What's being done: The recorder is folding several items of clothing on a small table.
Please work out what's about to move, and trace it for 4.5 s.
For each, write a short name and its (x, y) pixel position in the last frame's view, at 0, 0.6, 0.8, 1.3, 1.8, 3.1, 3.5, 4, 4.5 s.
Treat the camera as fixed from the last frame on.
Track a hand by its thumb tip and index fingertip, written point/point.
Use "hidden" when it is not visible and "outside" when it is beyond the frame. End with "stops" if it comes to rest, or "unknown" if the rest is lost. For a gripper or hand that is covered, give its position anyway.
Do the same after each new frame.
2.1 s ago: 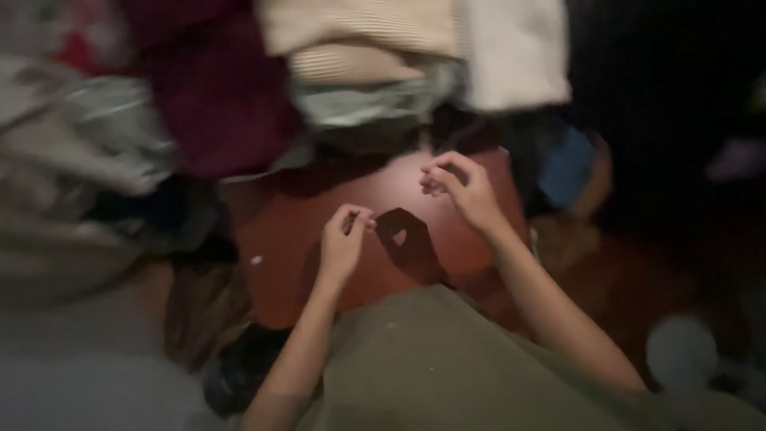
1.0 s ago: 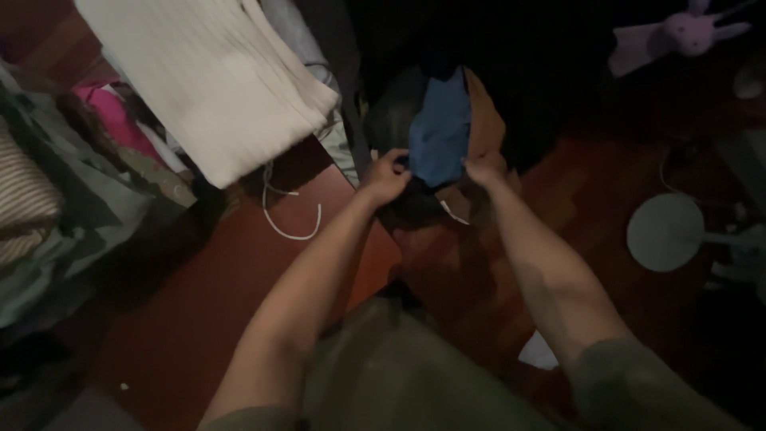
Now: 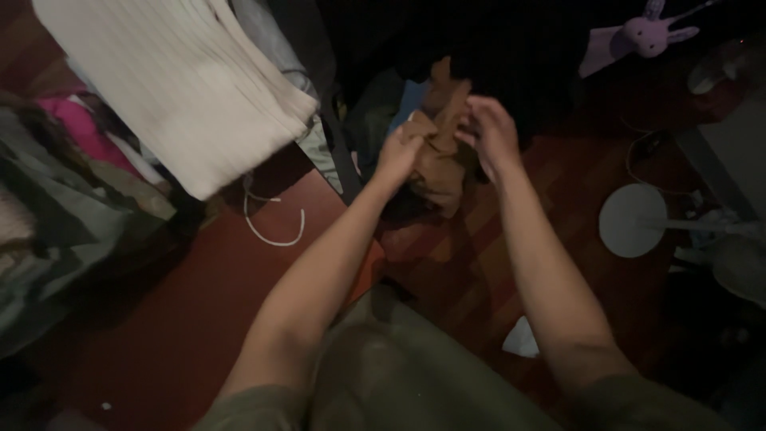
brown trousers: (439, 144) (420, 143) (412, 146) (400, 148) (350, 203) (139, 333) (169, 314) (179, 302) (160, 342)
left hand: (424, 140)/(423, 128) (403, 114)/(416, 98) (399, 114)/(408, 88) (377, 112)/(379, 87) (282, 239)/(279, 188) (12, 402)/(4, 394) (121, 390)/(108, 387) (122, 353)/(91, 355) outside/(83, 425)
right hand: (480, 100)/(467, 100) (460, 145)/(476, 136) (447, 143)/(437, 150) (431, 172)/(431, 159) (458, 158)/(456, 163) (208, 288)/(196, 254) (303, 287)/(294, 259) (302, 230)/(307, 228) (267, 266)/(273, 257)

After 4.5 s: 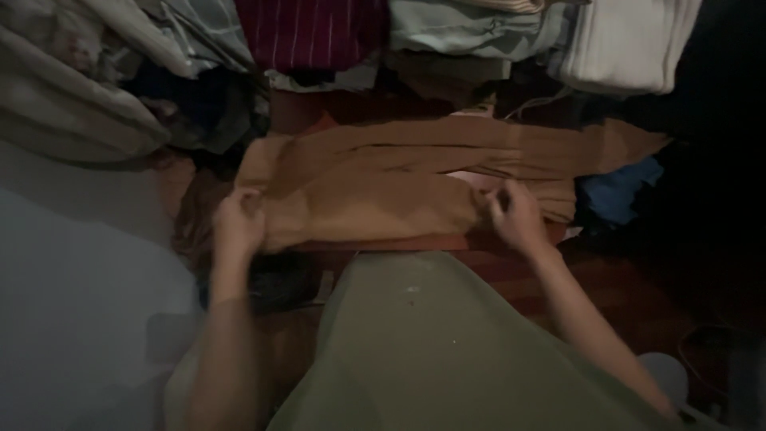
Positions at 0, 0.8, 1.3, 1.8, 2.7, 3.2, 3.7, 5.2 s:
brown trousers: (419, 182) (429, 179) (438, 181) (453, 175) (424, 177) (421, 183) (420, 184) (412, 182)
left hand: (260, 208)/(257, 195) (454, 129)/(464, 117) (468, 131)/(458, 129) (473, 97)/(470, 83) (412, 190)/(408, 178) (399, 206)/(400, 190) (386, 206)/(383, 188) (255, 207)/(206, 194)
right hand: (498, 193)/(504, 190) (526, 162)/(516, 171) (509, 184)/(515, 167) (531, 205)/(533, 196) (561, 166)/(557, 168) (560, 171)/(562, 176) (565, 197)/(572, 205) (560, 211)/(556, 199)

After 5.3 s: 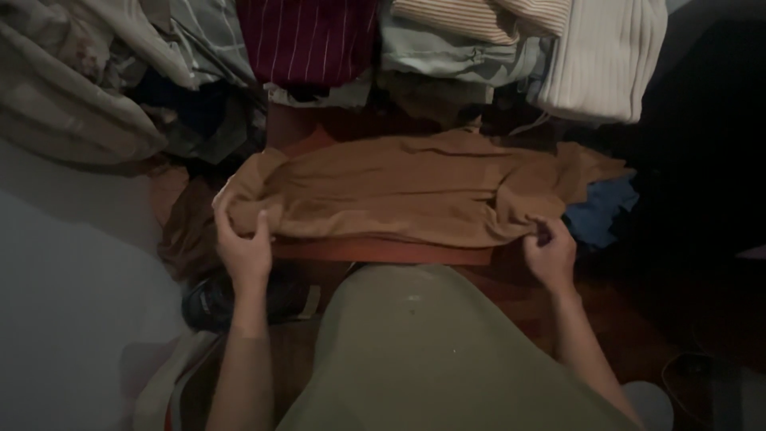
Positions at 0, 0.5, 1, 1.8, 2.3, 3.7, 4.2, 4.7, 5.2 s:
brown trousers: (407, 188) (411, 184) (426, 177) (421, 182) (415, 176) (430, 207) (418, 196) (417, 198) (409, 189)
left hand: (265, 209)/(237, 188) (243, 205)/(223, 209) (223, 172)/(221, 182) (232, 187)/(221, 181) (221, 160)/(213, 162) (287, 222)/(273, 226) (237, 192)/(226, 188) (225, 193)/(221, 202) (230, 145)/(217, 163)
right hand: (532, 234)/(534, 218) (570, 198)/(581, 201) (634, 209)/(635, 215) (512, 241)/(517, 234) (500, 243)/(509, 232) (665, 195)/(648, 193) (637, 202)/(627, 204) (641, 222)/(636, 233) (534, 147)/(550, 147)

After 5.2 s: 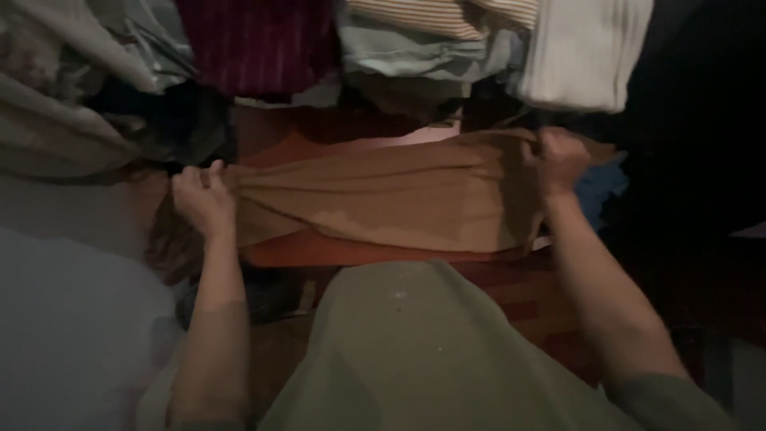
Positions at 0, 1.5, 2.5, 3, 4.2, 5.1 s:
brown trousers: (401, 195) (410, 194) (402, 192) (433, 195) (321, 191) (317, 201)
left hand: (218, 161)/(207, 181) (454, 205)/(467, 181) (470, 178)/(468, 174) (462, 198)/(462, 179) (242, 172)/(276, 161) (205, 219)/(195, 209)
right hand: (526, 145)/(542, 144) (581, 140)/(606, 119) (556, 172)/(540, 164) (633, 183)/(656, 164) (312, 234)/(293, 234) (376, 194)/(370, 173)

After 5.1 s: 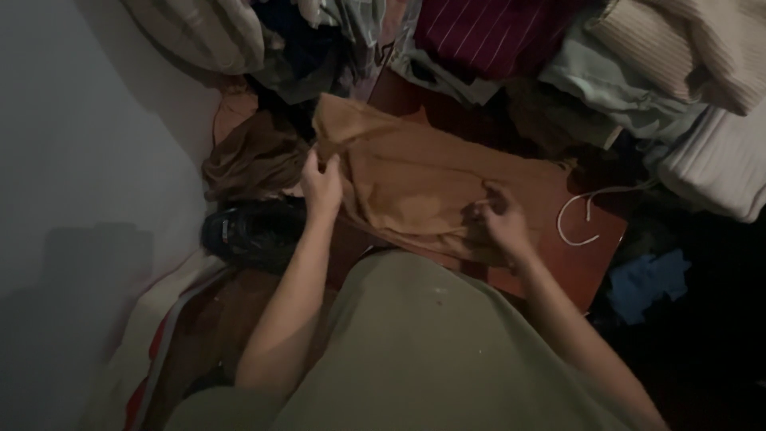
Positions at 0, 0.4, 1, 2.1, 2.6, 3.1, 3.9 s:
brown trousers: (433, 186) (437, 186) (439, 185) (492, 208) (481, 198) (476, 198) (461, 196)
left hand: (334, 154)/(324, 141) (370, 164)/(335, 134) (314, 185)/(313, 173) (498, 187)/(492, 192) (487, 155)/(489, 141) (481, 145)/(483, 126) (450, 185)/(412, 154)
right hand: (484, 204)/(485, 182) (487, 211)/(490, 197) (532, 226)/(549, 223) (572, 224)/(592, 195) (456, 250)/(485, 210) (455, 276)/(460, 263) (484, 225)/(485, 208)

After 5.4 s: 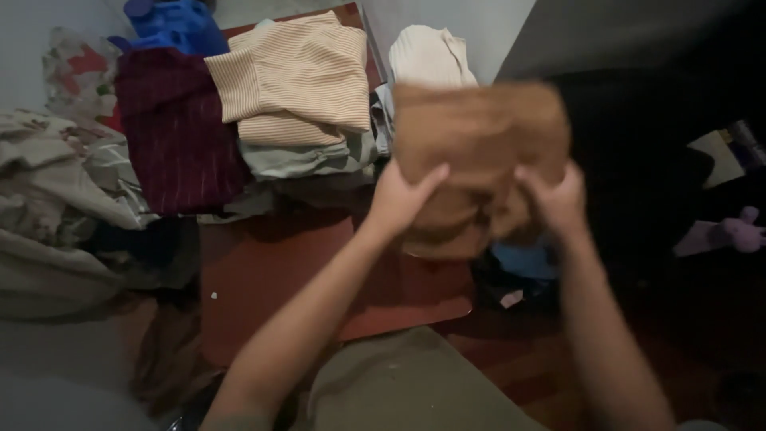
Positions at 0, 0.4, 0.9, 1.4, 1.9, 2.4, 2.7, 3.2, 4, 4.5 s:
brown trousers: (476, 162) (456, 71) (449, 78) (446, 90) (449, 93) (453, 113) stops
black garment: hidden hidden hidden hidden hidden (587, 269) (587, 269) (587, 269) (596, 250) (619, 235)
left hand: (445, 170)/(430, 147) (443, 50)/(409, 46) (423, 61)/(395, 49) (447, 89)/(433, 52) (443, 96)/(440, 64) (510, 254)/(511, 254) (512, 276)/(508, 276) (530, 268)/(528, 268) (544, 266)/(543, 261) (548, 266)/(539, 256)
right hand: (520, 169)/(529, 154) (502, 60)/(521, 50) (497, 80)/(507, 74) (492, 74)/(499, 66) (510, 112)/(511, 111) (509, 290)/(504, 291) (530, 288)/(523, 291) (606, 268)/(608, 263) (590, 255)/(586, 255) (653, 223)/(655, 216)

